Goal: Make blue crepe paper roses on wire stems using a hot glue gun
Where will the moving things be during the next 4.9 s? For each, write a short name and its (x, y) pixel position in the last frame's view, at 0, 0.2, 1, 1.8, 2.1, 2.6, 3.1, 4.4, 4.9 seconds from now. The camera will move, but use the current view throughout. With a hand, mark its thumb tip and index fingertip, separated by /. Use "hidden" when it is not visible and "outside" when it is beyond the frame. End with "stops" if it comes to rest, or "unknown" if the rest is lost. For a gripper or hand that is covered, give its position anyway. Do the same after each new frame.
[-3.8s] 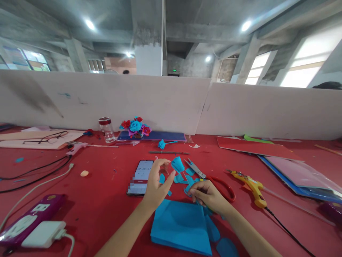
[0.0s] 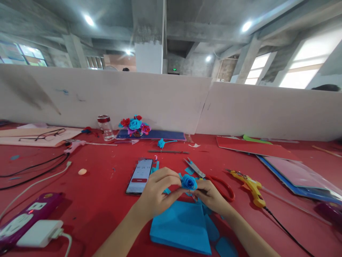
blue paper rose on wire stem: (189, 183) (188, 182) (185, 181) (192, 169) (187, 168) (182, 169) (180, 167) (187, 169) (185, 164)
yellow hot glue gun: (250, 184) (250, 184) (250, 184) (250, 184) (250, 184) (250, 184) (250, 184) (250, 184) (255, 189)
left hand: (182, 189)/(182, 188) (183, 189)/(183, 187) (183, 188)/(182, 187) (184, 183)/(182, 179) (181, 177)/(176, 166) (178, 173)/(172, 162) (179, 173)/(175, 167) (184, 181)/(188, 185) (179, 178)/(183, 180)
right hand: (190, 190)/(189, 198) (190, 190)/(190, 198) (192, 189)/(190, 195) (191, 193)/(190, 202) (190, 198)/(188, 207) (188, 201)/(186, 210) (188, 197)/(186, 205) (256, 186)/(267, 201) (251, 190)/(266, 201)

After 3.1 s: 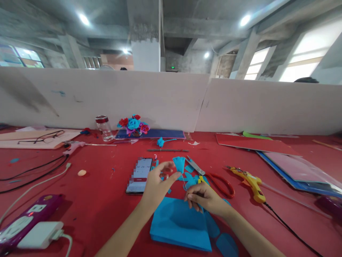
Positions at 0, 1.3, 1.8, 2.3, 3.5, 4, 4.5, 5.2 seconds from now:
blue paper rose on wire stem: (179, 165) (186, 167) (184, 162) (191, 167) stops
yellow hot glue gun: (250, 181) (250, 181) (255, 185) (273, 179) (228, 188) (229, 189) (237, 189) (231, 187)
left hand: (178, 171)/(174, 166) (183, 179)/(187, 183) (178, 177)/(182, 178) (178, 181)/(182, 177) (179, 186)/(182, 180) (181, 186)/(183, 179) (180, 184)/(183, 180) (181, 183)/(185, 182)
right hand: (188, 195)/(186, 203) (256, 182)/(268, 197) (251, 186)/(267, 197) (250, 182)/(258, 194) (220, 196)/(218, 196) (223, 195)/(219, 195) (223, 192)/(220, 188) (218, 191)/(215, 189)

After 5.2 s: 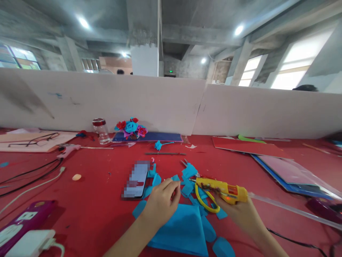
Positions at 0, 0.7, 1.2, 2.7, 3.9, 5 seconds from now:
blue paper rose on wire stem: (189, 171) (189, 171) (188, 167) (189, 193) (190, 190) (183, 169)
yellow hot glue gun: (224, 191) (226, 192) (237, 194) (238, 183) (236, 182) (234, 185)
left hand: (178, 187)/(182, 186) (177, 186)/(182, 188) (177, 181)/(181, 183) (180, 185)/(185, 188) (179, 184)/(184, 187) (186, 183)/(186, 188)
right hand: (214, 195)/(211, 192) (214, 195)/(212, 193) (219, 198)/(217, 192) (224, 181)/(231, 193) (223, 182)/(225, 189) (221, 185)/(226, 195)

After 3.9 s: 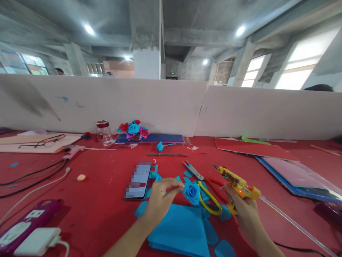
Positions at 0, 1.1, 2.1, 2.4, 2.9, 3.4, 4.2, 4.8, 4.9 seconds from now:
blue paper rose on wire stem: (191, 191) (184, 170) (189, 175) stops
yellow hot glue gun: (238, 184) (236, 187) (225, 196) (224, 197) stops
left hand: (181, 185)/(185, 189) (187, 185)/(187, 190) (191, 191)/(189, 194) (192, 193)/(190, 195) stops
right hand: (225, 184)/(227, 191) (223, 187)/(228, 198) (213, 198)/(213, 198) stops

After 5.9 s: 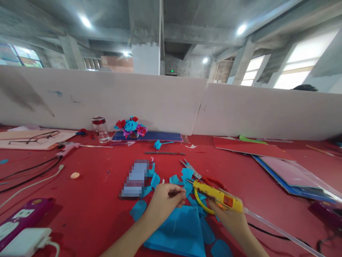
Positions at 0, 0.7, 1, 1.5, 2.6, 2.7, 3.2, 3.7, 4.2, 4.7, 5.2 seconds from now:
blue paper rose on wire stem: (187, 175) (186, 174) (184, 170) (182, 166) (186, 172) (186, 172) (186, 172) (186, 171) (187, 172) (187, 173) (185, 169)
yellow hot glue gun: (218, 196) (222, 195) (224, 195) (231, 190) (220, 195) stops
left hand: (189, 193)/(188, 195) (188, 192)/(186, 193) (185, 187)/(185, 190) (180, 179)/(181, 181) (184, 188)/(185, 194) (184, 188)/(185, 193) (185, 187)/(185, 194) (185, 186)/(185, 193) (186, 188)/(186, 195) (186, 187)/(185, 195) (186, 185)/(184, 191)

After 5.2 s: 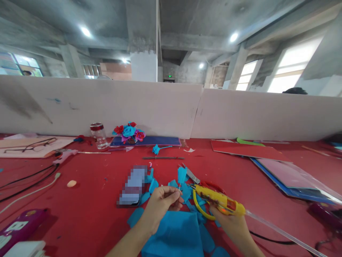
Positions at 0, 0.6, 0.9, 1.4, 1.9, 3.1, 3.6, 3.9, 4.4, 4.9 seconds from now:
blue paper rose on wire stem: (182, 174) (184, 177) (184, 177) (184, 177) (184, 177) (184, 175) (182, 194) (189, 203) (192, 207) (186, 195)
yellow hot glue gun: (220, 201) (219, 200) (218, 200) (220, 200) (219, 199) (222, 202) (237, 194) (237, 195) stops
left hand: (183, 191)/(182, 196) (185, 193)/(183, 198) (185, 193)/(183, 198) (185, 193)/(183, 198) (186, 194)/(184, 198) (184, 192)/(183, 196) (179, 192)/(181, 210) (182, 196)/(188, 208) (183, 197)/(188, 203) (178, 194)/(185, 202)
right hand: (210, 202)/(208, 199) (211, 204)/(211, 206) (211, 203)/(211, 207) (210, 203)/(210, 203) (211, 203)/(211, 204) (211, 203)/(211, 201) (221, 191)/(224, 200) unknown

